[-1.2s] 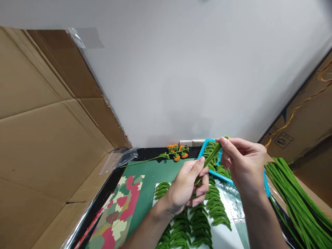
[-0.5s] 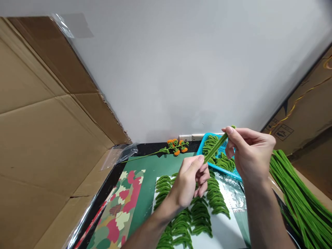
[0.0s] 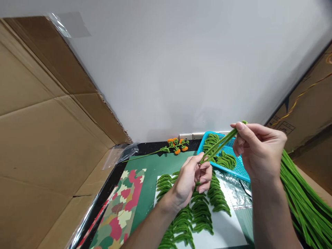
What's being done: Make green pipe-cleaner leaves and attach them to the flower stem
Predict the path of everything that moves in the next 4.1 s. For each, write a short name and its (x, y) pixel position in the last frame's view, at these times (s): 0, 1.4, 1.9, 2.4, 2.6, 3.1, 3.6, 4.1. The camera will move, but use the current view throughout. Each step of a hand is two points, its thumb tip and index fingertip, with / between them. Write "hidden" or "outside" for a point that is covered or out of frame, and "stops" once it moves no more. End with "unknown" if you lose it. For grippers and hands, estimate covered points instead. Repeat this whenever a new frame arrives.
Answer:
green pipe cleaner: (220, 144) (224, 138) (222, 137) (216, 136) (209, 138) (204, 138) (195, 141) (191, 144)
left hand: (204, 150)/(203, 169) (208, 154)/(203, 150) (194, 152)/(197, 148) (191, 149)/(192, 145) (183, 140)/(192, 138) (186, 139)/(196, 139) (191, 140)/(191, 145) (189, 140)/(188, 148)
right hand: (236, 124)/(235, 130) (244, 120)/(241, 127) (240, 123)/(238, 129) (235, 122)/(232, 129) (229, 123)/(226, 127) (218, 129)/(218, 133) (211, 139)/(210, 131) (199, 145)/(196, 146)

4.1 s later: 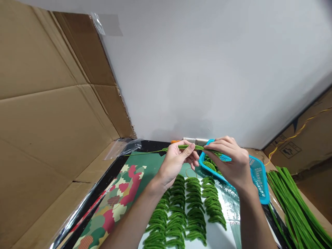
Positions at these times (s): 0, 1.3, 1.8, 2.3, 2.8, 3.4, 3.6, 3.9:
left hand: (198, 143)/(195, 151) (198, 148)/(194, 153) (196, 147)/(195, 150) (197, 151)/(193, 154) (201, 152)/(197, 156) (202, 153)/(196, 154) (201, 154)/(197, 155) (199, 156)/(200, 158)
right hand: (206, 149)/(203, 150) (198, 152)/(193, 156) (201, 152)/(195, 155) (201, 154)/(198, 156) (200, 156)/(197, 152) (204, 154)/(196, 152) (204, 155)/(196, 154) (205, 156)/(198, 157)

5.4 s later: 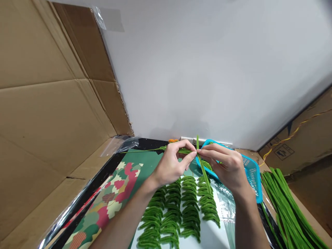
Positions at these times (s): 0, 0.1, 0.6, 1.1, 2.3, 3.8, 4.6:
green pipe cleaner: (197, 152) (198, 153) (201, 151) (201, 146) (202, 142) (192, 143) (203, 145)
left hand: (200, 151)/(196, 155) (199, 152)/(197, 156) (192, 159)/(201, 162) (198, 149)/(196, 152) (186, 139)/(186, 146) (197, 142)/(192, 147) (202, 151)/(197, 159)
right hand: (204, 153)/(196, 154) (204, 153)/(197, 155) (201, 153)/(201, 161) (200, 149)/(201, 155) (205, 146)/(203, 149) (190, 149)/(191, 152) (202, 147)/(199, 150)

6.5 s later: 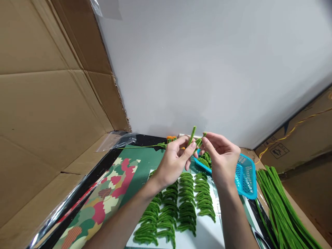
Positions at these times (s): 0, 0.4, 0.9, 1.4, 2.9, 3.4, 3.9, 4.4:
green pipe cleaner: (194, 140) (191, 141) (189, 141) (188, 142) (195, 142) (195, 150) (191, 139) (188, 139)
left hand: (198, 142)/(200, 147) (194, 139)/(191, 149) (192, 140)/(189, 150) (193, 140)/(192, 149) (202, 149)/(200, 152) (206, 155)/(200, 159) (197, 140)/(191, 144) (196, 137)/(190, 142)
right hand: (202, 138)/(204, 136) (198, 146)/(195, 143) (199, 143)/(200, 138) (197, 146)/(195, 144) (199, 142)/(195, 143) (202, 141)/(193, 137) (196, 144)/(193, 147) (195, 141)/(191, 143)

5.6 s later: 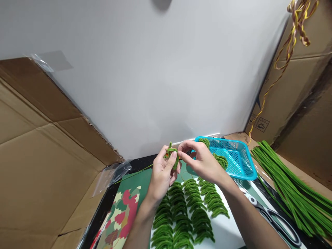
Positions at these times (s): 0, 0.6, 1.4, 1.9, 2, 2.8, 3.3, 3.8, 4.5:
green pipe cleaner: (173, 153) (174, 152) (176, 155) (174, 154) (173, 153) (171, 154) (171, 160) (175, 164) (172, 164)
left hand: (180, 151)/(177, 156) (184, 155)/(177, 162) (187, 157)/(183, 164) (180, 152)/(179, 156) (179, 152)/(177, 158) (179, 152)/(174, 158) (181, 155)/(179, 158) (187, 159)/(186, 159) (183, 157)/(179, 162)
right hand: (178, 152)/(177, 156) (182, 153)/(176, 156) (184, 154)/(177, 155) (182, 153)/(180, 154) (181, 153)/(179, 154) (181, 156)/(180, 161) (180, 153)/(186, 165) (181, 150)/(191, 163) (184, 158)/(175, 155)

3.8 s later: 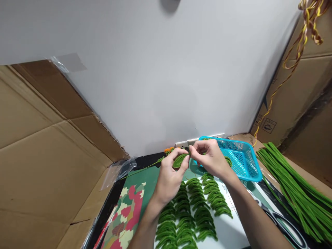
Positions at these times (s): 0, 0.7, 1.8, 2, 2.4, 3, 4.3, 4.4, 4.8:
green pipe cleaner: (180, 160) (176, 160) (175, 157) (174, 158) (173, 161) (167, 164) (176, 157) stops
left hand: (191, 156)/(190, 157) (187, 154)/(183, 159) (183, 151)/(182, 154) (183, 151)/(182, 155) (183, 154)/(181, 157) (180, 160)/(176, 164) (185, 153)/(184, 159) (188, 154)/(185, 159) (184, 157)/(186, 157)
right hand: (186, 148)/(196, 161) (188, 156)/(180, 153) (190, 157)/(185, 158) (190, 158)/(183, 158) (191, 157)/(179, 151) (184, 162)/(180, 165) (188, 155)/(187, 161) (187, 156)/(190, 164) (185, 154)/(189, 163)

